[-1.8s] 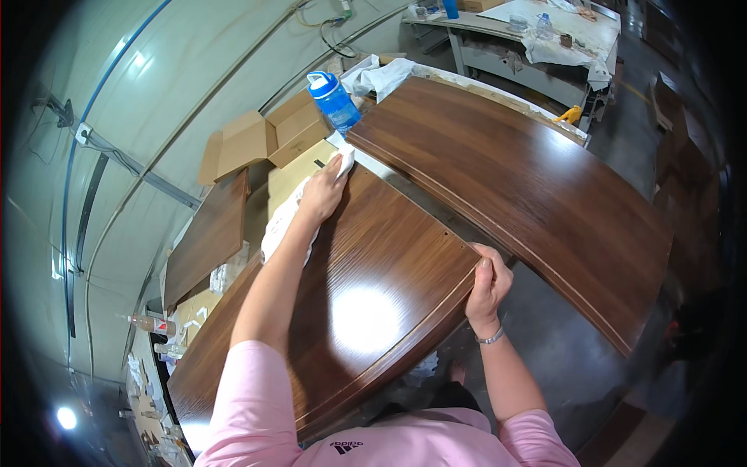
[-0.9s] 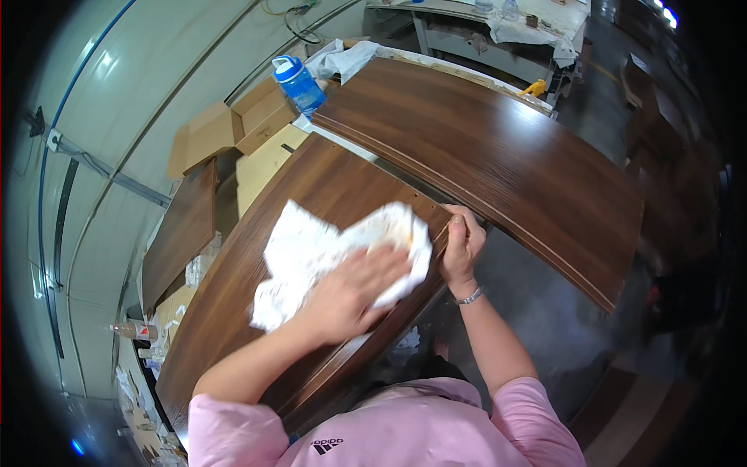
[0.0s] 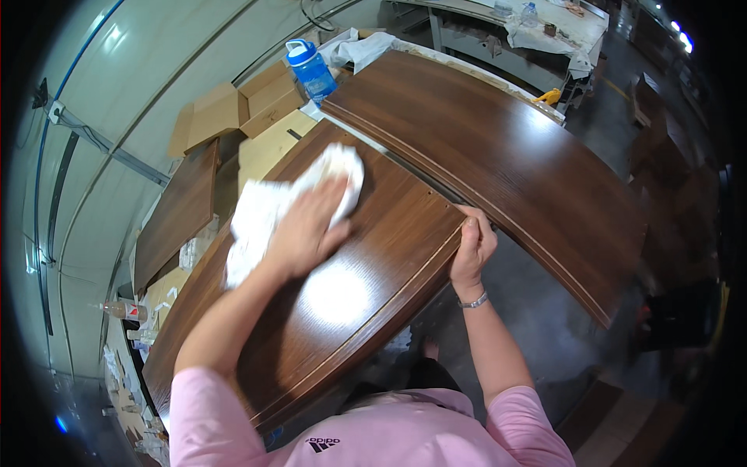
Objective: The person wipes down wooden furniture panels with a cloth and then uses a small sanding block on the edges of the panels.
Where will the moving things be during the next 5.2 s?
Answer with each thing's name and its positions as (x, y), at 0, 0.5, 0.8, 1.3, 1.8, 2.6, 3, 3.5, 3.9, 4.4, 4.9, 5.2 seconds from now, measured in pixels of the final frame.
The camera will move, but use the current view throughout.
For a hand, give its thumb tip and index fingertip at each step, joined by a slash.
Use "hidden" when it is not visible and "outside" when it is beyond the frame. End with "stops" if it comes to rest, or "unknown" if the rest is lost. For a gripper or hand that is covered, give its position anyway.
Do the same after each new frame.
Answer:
white wiping cloth: (286, 210) (220, 301) (293, 243) (172, 352) (361, 245) (234, 392) (299, 304) (242, 401) outside (293, 449) (304, 459) (300, 457)
dark wooden panel with grooved trim: (315, 269) (306, 272) (279, 297) (277, 298) (278, 291) (275, 303) (269, 302) (281, 298) (276, 306) (249, 341) (259, 332) (268, 338)
left hand: (343, 231)/(340, 187) (271, 310)/(260, 272) (373, 252)/(344, 203) (190, 296)/(173, 294) (454, 290)/(446, 229) (296, 431)/(275, 385) (391, 357)/(383, 299) (287, 425)/(290, 402) outside/(219, 463) (247, 431)/(264, 422) (260, 447)/(271, 436) (255, 445)/(267, 433)
right hand: (470, 217)/(456, 206) (474, 216)/(460, 200) (484, 210)/(467, 200) (484, 205)/(466, 197) (483, 200)/(469, 197) (457, 199)/(460, 177) (437, 206)/(442, 183) (433, 203)/(444, 172) (362, 123)/(380, 124) (342, 108)/(365, 98) (389, 113)/(400, 118) (407, 121)/(419, 136)

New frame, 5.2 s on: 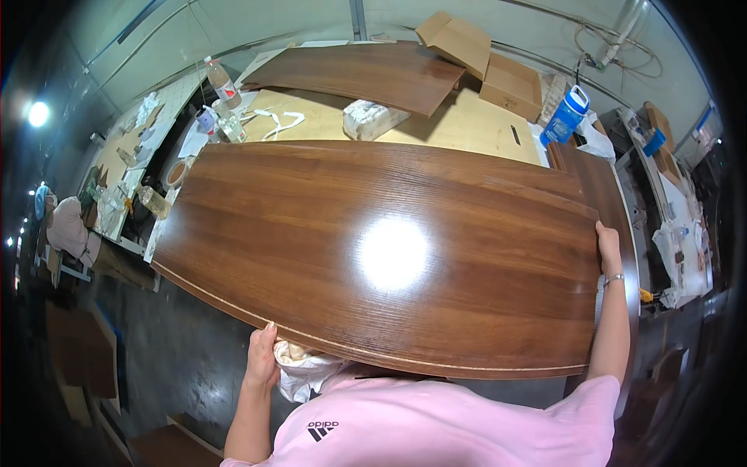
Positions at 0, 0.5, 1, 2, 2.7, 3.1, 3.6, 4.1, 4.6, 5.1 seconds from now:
white wiping cloth: (303, 369) (302, 368) (307, 362) (312, 361) (316, 364) (326, 375) (320, 375) (306, 381) (402, 414) (561, 396)
dark wooden panel with grooved trim: (391, 251) (389, 250) (397, 247) (413, 252) (392, 247) (393, 250) (447, 261) (464, 323) (526, 369) (611, 358)
left hand: (270, 324)/(289, 321) (272, 328)/(292, 329) (282, 328)/(296, 321) (288, 329)/(297, 317) (291, 330)/(303, 321) (313, 348)/(313, 328) (304, 352)/(307, 323) (304, 360)/(310, 331) (424, 398)/(448, 380) (583, 372)/(590, 365)
right hand: (598, 221)/(591, 236) (604, 277)/(594, 285) (607, 265)/(602, 276) (421, 357)/(436, 304) (594, 223)/(590, 230) (632, 234)/(624, 234) (673, 333)/(673, 325) (585, 451)/(587, 444) outside outside

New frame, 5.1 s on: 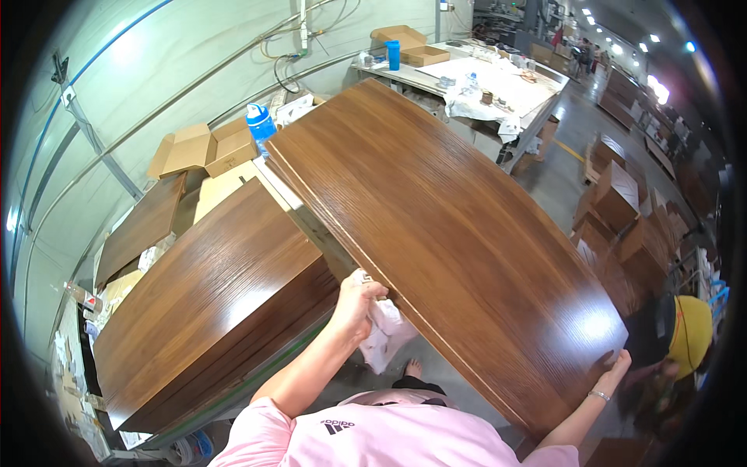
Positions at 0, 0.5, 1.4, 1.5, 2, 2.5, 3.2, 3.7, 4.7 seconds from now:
white wiping cloth: (383, 327) (388, 311) (385, 301) (391, 301) (406, 300) (383, 328) (395, 324) (290, 301) (217, 281)
dark wooden panel with grooved trim: (449, 239) (455, 234) (416, 237) (416, 236) (411, 236) (420, 237) (411, 234) (423, 243) (412, 236)
left hand: (382, 290)/(382, 278) (380, 267)/(378, 264) (374, 282)/(373, 271) (385, 286)/(385, 275) (406, 293)/(408, 278) (388, 321)/(385, 308) (401, 316)/(404, 308) (208, 250)/(195, 230) (190, 251)/(177, 227)
right hand: (623, 350)/(618, 349) (607, 304)/(603, 305) (554, 284)/(553, 282) (555, 288)/(553, 284) (544, 284)/(544, 278) (541, 263)/(554, 259) (544, 244)/(545, 259) (560, 258)/(548, 260) (524, 250)/(527, 246)

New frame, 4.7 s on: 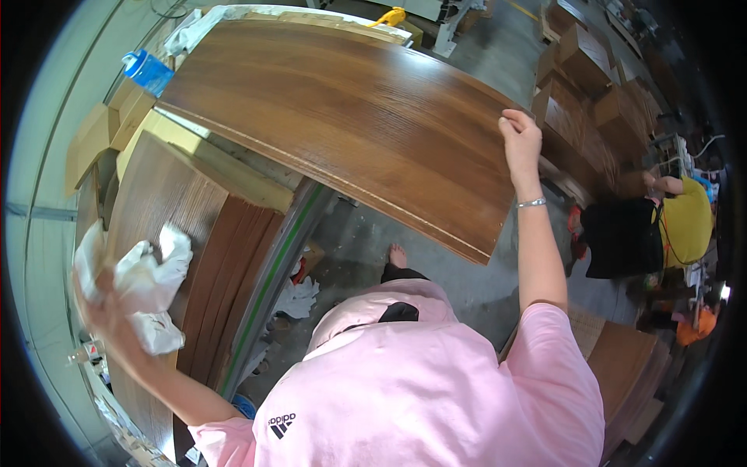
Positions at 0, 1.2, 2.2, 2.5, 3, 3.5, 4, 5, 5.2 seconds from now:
white wiping cloth: (142, 284) (384, 197) (385, 196) (392, 222) (150, 316) (153, 348) (159, 314) (169, 164) (128, 220)
dark wooden panel with grooved trim: (350, 123) (290, 89) stops
left hand: (102, 273)/(82, 256) (417, 248)/(435, 212) (411, 230)/(433, 208) (431, 260)/(453, 237) (108, 276)/(102, 260) (157, 331)/(142, 323) (190, 314)/(159, 290) (200, 150)/(183, 132) (150, 201)/(134, 192)
right hand: (500, 119)/(503, 113) (496, 211)/(490, 207) (496, 209)/(489, 205) (492, 211)/(486, 204) (438, 174)/(447, 153) (198, 175)/(196, 142) (209, 175)/(212, 142) (192, 198)/(206, 162) (189, 208)/(200, 170)

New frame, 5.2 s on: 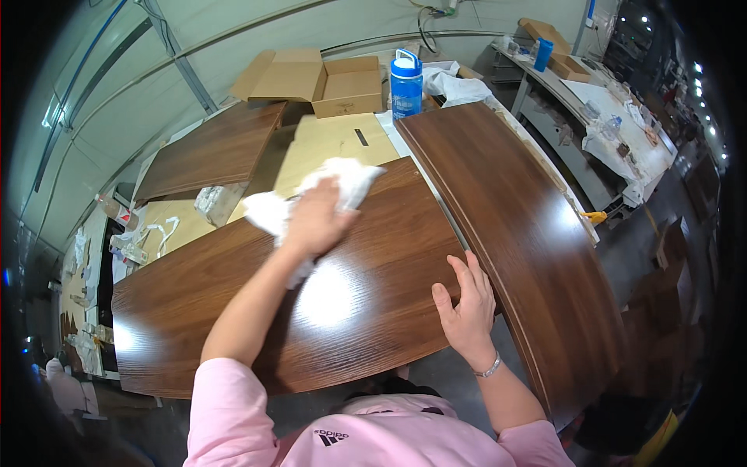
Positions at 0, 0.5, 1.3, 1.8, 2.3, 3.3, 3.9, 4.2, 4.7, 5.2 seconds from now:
white wiping cloth: (309, 204) (352, 248) (198, 351) (188, 350) (163, 318) (180, 311) (189, 294) (151, 313) (144, 318) (145, 318)
brown sanding block: hidden hidden hidden hidden (144, 322) (142, 314) (127, 371) (129, 391) (122, 282) (135, 267)
left hand: (350, 213)/(334, 185) (396, 289)/(389, 248) (169, 363)/(139, 331) (111, 393)/(114, 385) (144, 359)/(141, 354) (148, 327)/(143, 317) (138, 384)/(126, 367) (142, 408)/(126, 389) (127, 290)/(120, 276) (135, 272)/(137, 262)
right hand: (433, 288)/(454, 258) (425, 292)/(448, 258) (440, 281)/(442, 251) (230, 353)/(207, 322) (190, 324)/(177, 315) (207, 320)/(193, 309) (204, 305)/(205, 295) (173, 337)/(163, 320) (163, 344)/(156, 328) (162, 345)/(154, 330)

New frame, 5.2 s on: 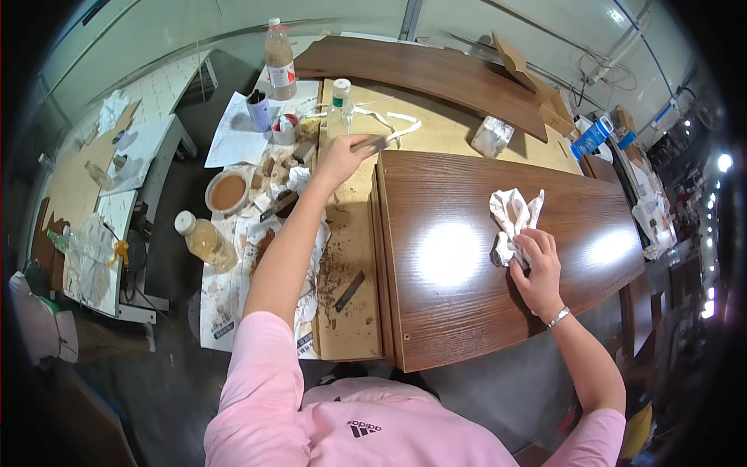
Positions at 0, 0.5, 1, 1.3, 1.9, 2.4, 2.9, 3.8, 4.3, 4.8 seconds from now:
white wiping cloth: (515, 223) (512, 221) (514, 220) (510, 218) (530, 226) (476, 289) (458, 290) (505, 206) (501, 203) (497, 202)
brown sanding block: (370, 145) (405, 355) (352, 340) (386, 291) (502, 275) (450, 141) (512, 152) (555, 163) (613, 174) (610, 178)
left hand: (372, 151)/(365, 139) (394, 379)/(403, 353) (356, 364)/(353, 343) (379, 320)/(390, 284) (478, 303)/(512, 247) (457, 329)/(487, 292) (440, 333)/(467, 294) (489, 236)/(494, 200) (488, 229)/(484, 197) (484, 227)/(479, 192)
right hand: (515, 263)/(519, 241) (516, 257)/(518, 238) (515, 253)/(519, 236) (511, 253)/(515, 237) (507, 309)/(519, 240) (445, 163)/(460, 133) (509, 164)/(514, 152) (552, 177)/(549, 160) (609, 177)/(613, 176) (607, 180)/(611, 178)

